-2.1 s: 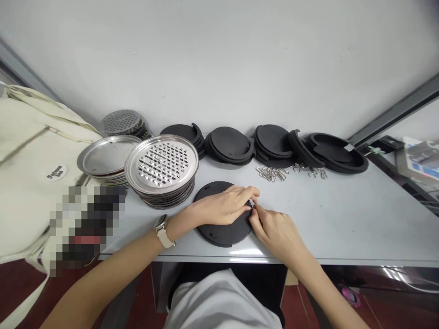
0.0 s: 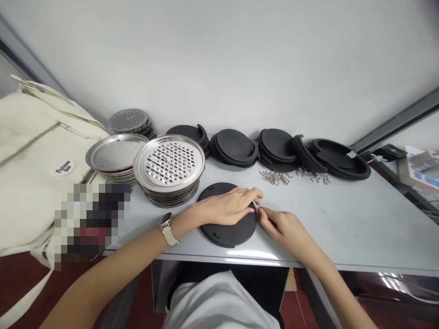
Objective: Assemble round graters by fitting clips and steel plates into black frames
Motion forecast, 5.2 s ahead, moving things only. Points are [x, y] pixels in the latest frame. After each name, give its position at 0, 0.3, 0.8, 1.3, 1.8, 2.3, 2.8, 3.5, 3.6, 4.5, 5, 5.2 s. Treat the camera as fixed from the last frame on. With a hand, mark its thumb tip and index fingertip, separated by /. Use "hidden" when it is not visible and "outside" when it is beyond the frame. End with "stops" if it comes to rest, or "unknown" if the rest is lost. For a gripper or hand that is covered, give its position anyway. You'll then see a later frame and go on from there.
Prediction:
small metal ring clip: [257, 206] [258, 207] [259, 210] [260, 210] [260, 209] [259, 208] [258, 206] [258, 206] [258, 206] [260, 206] [266, 204] [265, 202]
right hand: [259, 211]/[263, 227] [260, 212]/[264, 229] [261, 214]/[261, 225] [262, 214]/[265, 227] [262, 214]/[267, 228] [261, 214]/[266, 227] [261, 213]/[266, 226] [260, 211]/[265, 225] [260, 211]/[264, 225] [261, 211]/[266, 225] [272, 203]/[278, 217] [273, 200]/[275, 213]

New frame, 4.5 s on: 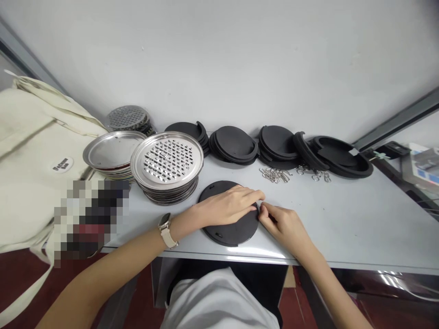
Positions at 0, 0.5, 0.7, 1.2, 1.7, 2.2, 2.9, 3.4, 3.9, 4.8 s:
left hand: [255, 208]/[265, 205] [251, 204]/[264, 203] [253, 203]/[266, 200] [253, 204]/[261, 198] [252, 203]/[261, 198] [252, 205]/[263, 197] [253, 205]/[266, 196] [253, 206]/[266, 196] [250, 204]/[267, 198] [250, 201]/[261, 197]
right hand: [261, 209]/[265, 223] [272, 201]/[278, 215] [272, 198]/[275, 211] [260, 202]/[261, 211] [257, 204]/[258, 212] [258, 205]/[260, 217] [260, 206]/[262, 217] [261, 205]/[263, 218] [267, 202]/[271, 216] [258, 206]/[260, 216]

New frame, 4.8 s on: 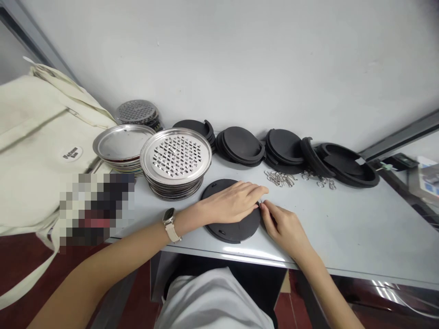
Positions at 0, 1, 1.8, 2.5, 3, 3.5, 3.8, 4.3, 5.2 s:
left hand: [255, 202]/[266, 199] [258, 206]/[266, 202] [259, 207]/[266, 204] [259, 206]/[264, 205] [250, 197]/[262, 202] [257, 196]/[259, 199] [257, 196]/[258, 200] [252, 194]/[254, 200] [254, 197]/[256, 204]

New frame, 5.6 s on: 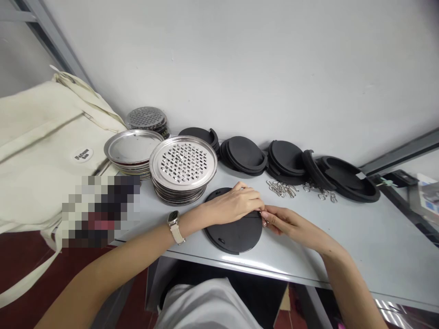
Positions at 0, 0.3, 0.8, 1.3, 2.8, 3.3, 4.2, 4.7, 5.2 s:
left hand: [258, 207]/[258, 213] [255, 204]/[255, 211] [258, 206]/[258, 211] [257, 203]/[267, 202] [258, 206]/[253, 214] [257, 207]/[254, 214] [255, 207]/[254, 215] [256, 217]/[257, 217] [257, 220]/[259, 215]

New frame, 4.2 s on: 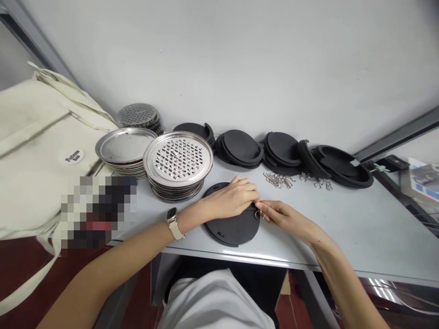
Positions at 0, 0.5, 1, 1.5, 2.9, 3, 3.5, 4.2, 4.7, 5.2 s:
small metal ring clip: [259, 213] [261, 211] [261, 206] [261, 197] [257, 205] [257, 205] [255, 207] stops
left hand: [253, 199]/[252, 207] [254, 209]/[255, 209] [255, 212]/[257, 207] [256, 210]/[262, 200] [252, 210]/[249, 204] [252, 210]/[249, 205] [253, 214]/[249, 207] stops
right hand: [255, 204]/[270, 218] [258, 205]/[267, 223] [263, 205]/[269, 216] [267, 202]/[268, 207] [261, 209]/[258, 202] [260, 209]/[257, 202] [259, 212]/[256, 204] [259, 210]/[256, 202] [259, 213]/[256, 203] [258, 215]/[254, 202]

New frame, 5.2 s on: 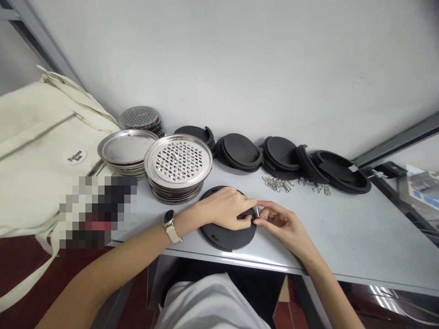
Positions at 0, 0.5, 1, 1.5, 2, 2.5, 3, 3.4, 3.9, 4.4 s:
right hand: [256, 218]/[253, 205] [256, 219]/[253, 205] [255, 222]/[253, 207] [255, 223]/[254, 207] [255, 224]/[257, 210] [254, 225]/[257, 214] [255, 226]/[258, 218] [254, 226]/[259, 215] [256, 226]/[259, 214] [256, 224]/[261, 217]

